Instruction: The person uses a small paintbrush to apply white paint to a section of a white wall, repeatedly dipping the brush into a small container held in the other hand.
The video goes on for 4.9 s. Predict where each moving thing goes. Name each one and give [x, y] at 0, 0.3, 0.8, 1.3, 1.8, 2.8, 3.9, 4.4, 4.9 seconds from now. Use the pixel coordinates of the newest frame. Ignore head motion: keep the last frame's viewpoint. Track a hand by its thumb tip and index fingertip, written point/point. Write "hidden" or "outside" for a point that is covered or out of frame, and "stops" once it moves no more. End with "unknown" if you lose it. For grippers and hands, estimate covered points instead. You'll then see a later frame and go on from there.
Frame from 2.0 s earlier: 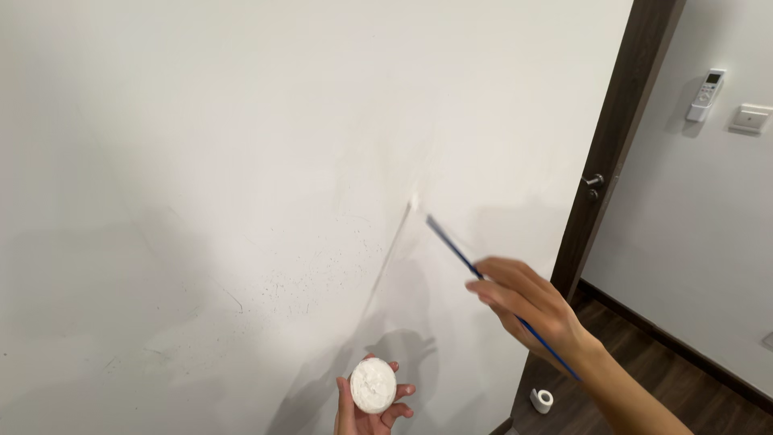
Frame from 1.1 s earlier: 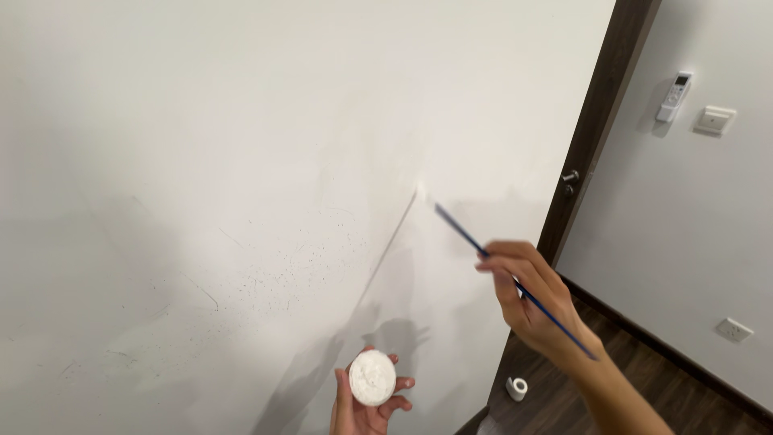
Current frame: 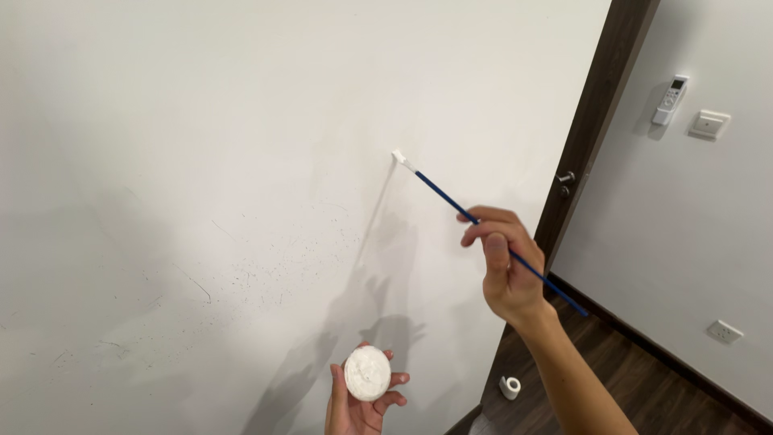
blue-handled paintbrush: [489, 233] [493, 215] [516, 244] [503, 254] [485, 267] [491, 336] [497, 317] [458, 284] [450, 314]
small round container of white paint: [367, 372] [365, 376] [362, 378] [367, 374] [365, 371] [389, 345] [382, 331] [380, 330] [377, 357]
left hand: [329, 364]/[367, 344] [327, 366]/[365, 348] [324, 365]/[364, 347] [328, 366]/[366, 347] [331, 370]/[364, 346] [359, 337]/[381, 317] [346, 327]/[386, 310] [343, 326]/[384, 310] [340, 351]/[380, 333]
right hand: [496, 243]/[478, 239] [499, 230]/[481, 224] [525, 235]/[500, 236] [503, 251]/[485, 253] [491, 282]/[475, 275] [478, 331]/[470, 339] [503, 319]/[479, 316] [466, 305]/[450, 285] [444, 316]/[439, 302]

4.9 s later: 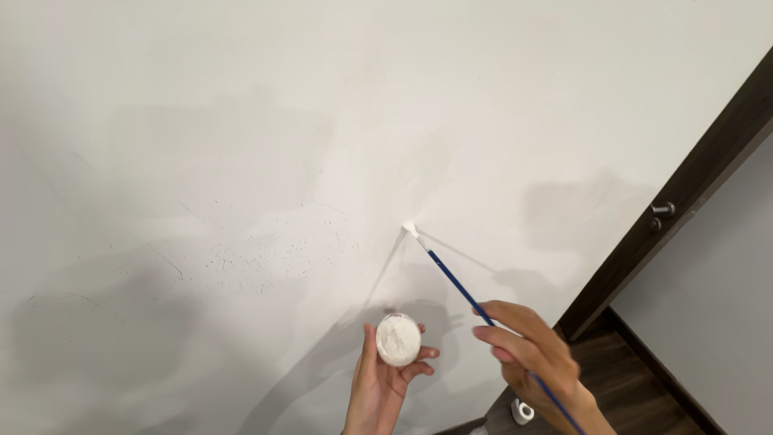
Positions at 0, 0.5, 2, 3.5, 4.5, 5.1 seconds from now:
blue-handled paintbrush: [496, 331] [506, 319] [507, 310] [524, 303] [475, 330] [476, 339]
small round container of white paint: [399, 340] [404, 344] [396, 341] [393, 346] [390, 349] [389, 354]
left hand: [363, 321]/[407, 315] [368, 328]/[413, 320] [360, 329]/[405, 320] [359, 335]/[397, 320] [355, 335]/[395, 321] [353, 340]/[393, 325]
right hand: [488, 331]/[486, 313] [490, 320]/[485, 305] [503, 325]/[492, 309] [536, 304]/[513, 297] [466, 343]/[460, 323] [470, 341]/[465, 337]

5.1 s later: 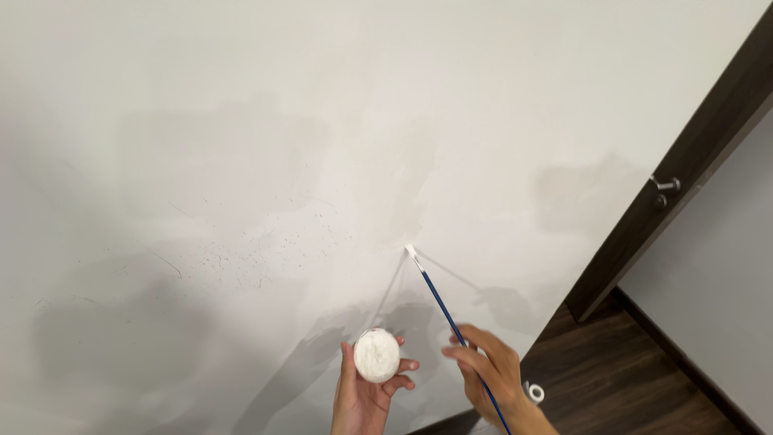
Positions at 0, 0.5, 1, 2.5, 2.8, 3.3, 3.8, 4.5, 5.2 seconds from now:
blue-handled paintbrush: [461, 342] [464, 341] [485, 333] [483, 346] [481, 346] [509, 322] [477, 353] [520, 334] [508, 365]
left hand: [340, 343]/[382, 326] [344, 342]/[387, 329] [341, 342]/[381, 324] [340, 343]/[382, 326] [338, 341]/[382, 326] [340, 341]/[382, 324] [339, 341]/[382, 327] [342, 339]/[384, 325] [352, 332]/[389, 315]
right hand: [456, 344]/[450, 340] [455, 353]/[451, 346] [483, 352]/[476, 343] [473, 350]/[465, 346] [483, 360]/[472, 349] [524, 323]/[500, 317] [476, 365]/[469, 354] [506, 337]/[500, 325] [507, 376]/[494, 358]

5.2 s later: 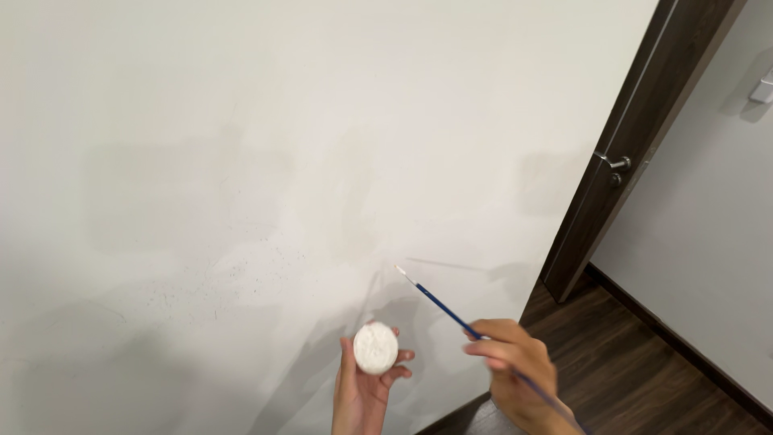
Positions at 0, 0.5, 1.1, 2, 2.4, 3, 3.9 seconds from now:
blue-handled paintbrush: [489, 348] [523, 381] [529, 382] [522, 372] [516, 364] [486, 319] [518, 298]
small round container of white paint: [376, 348] [402, 328] [402, 334] [399, 337] [395, 325] [387, 329] [379, 350]
left hand: [340, 338]/[375, 318] [374, 315]/[399, 292] [370, 317]/[405, 300] [365, 320]/[404, 307] [357, 314]/[403, 306] [350, 320]/[397, 311] [342, 335]/[383, 323]
right hand: [489, 359]/[476, 344] [502, 377]/[485, 372] [514, 380]/[493, 373] [511, 368]/[493, 358] [507, 366]/[488, 352] [470, 323]/[470, 309] [506, 284]/[494, 279]

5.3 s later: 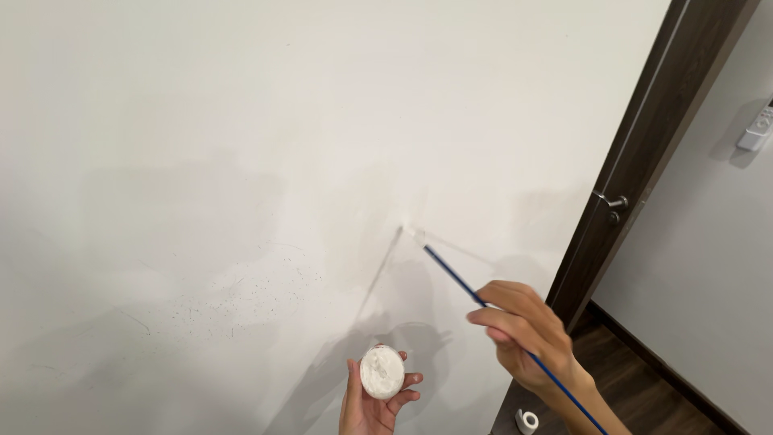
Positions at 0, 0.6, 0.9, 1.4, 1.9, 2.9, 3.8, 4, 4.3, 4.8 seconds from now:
blue-handled paintbrush: [505, 329] [493, 313] [487, 311] [502, 314] [489, 323] [502, 334] [502, 314] [499, 323] [509, 304] [506, 303]
right hand: [483, 320]/[476, 306] [472, 315]/[466, 301] [475, 322]/[464, 301] [484, 313]/[476, 298] [470, 308]/[457, 303] [483, 318]/[470, 314] [483, 322]/[477, 313] [482, 326]/[473, 317] [493, 311]/[488, 302] [489, 308]/[487, 300]

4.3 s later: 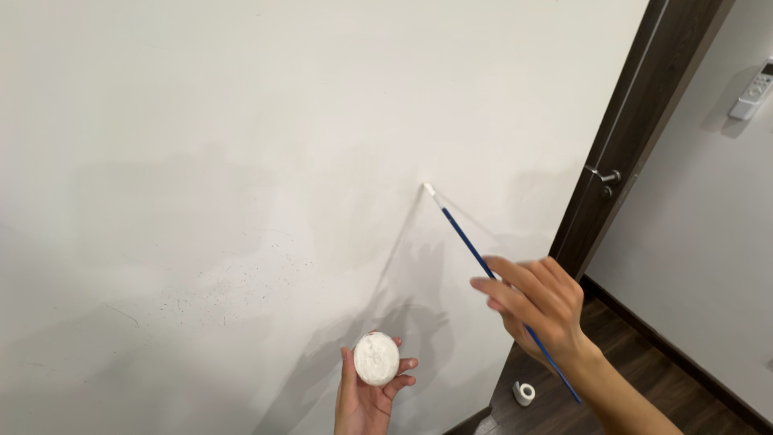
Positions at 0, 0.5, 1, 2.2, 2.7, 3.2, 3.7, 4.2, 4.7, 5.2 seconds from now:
blue-handled paintbrush: [502, 291] [499, 290] [508, 286] [492, 321] [493, 328] [499, 273] [510, 278] [512, 265] [533, 285] [499, 302]
small round container of white paint: [376, 359] [375, 359] [374, 359] [374, 362] [373, 363] [369, 366] [372, 368] [369, 367] [378, 366] [390, 369]
left hand: [340, 348]/[378, 331] [339, 349]/[378, 332] [338, 349]/[377, 334] [336, 351]/[375, 334] [334, 353]/[374, 335] [330, 357]/[371, 338] [334, 358]/[373, 341] [333, 356]/[375, 341] [342, 349]/[381, 337] [353, 361]/[386, 343]
right hand: [487, 298]/[481, 289] [482, 295]/[480, 287] [488, 291]/[482, 282] [461, 316]/[456, 297] [465, 309]/[452, 307] [516, 275]/[488, 272] [520, 267]/[493, 272] [521, 275]/[495, 270] [540, 272]/[513, 273] [488, 297]/[482, 288]

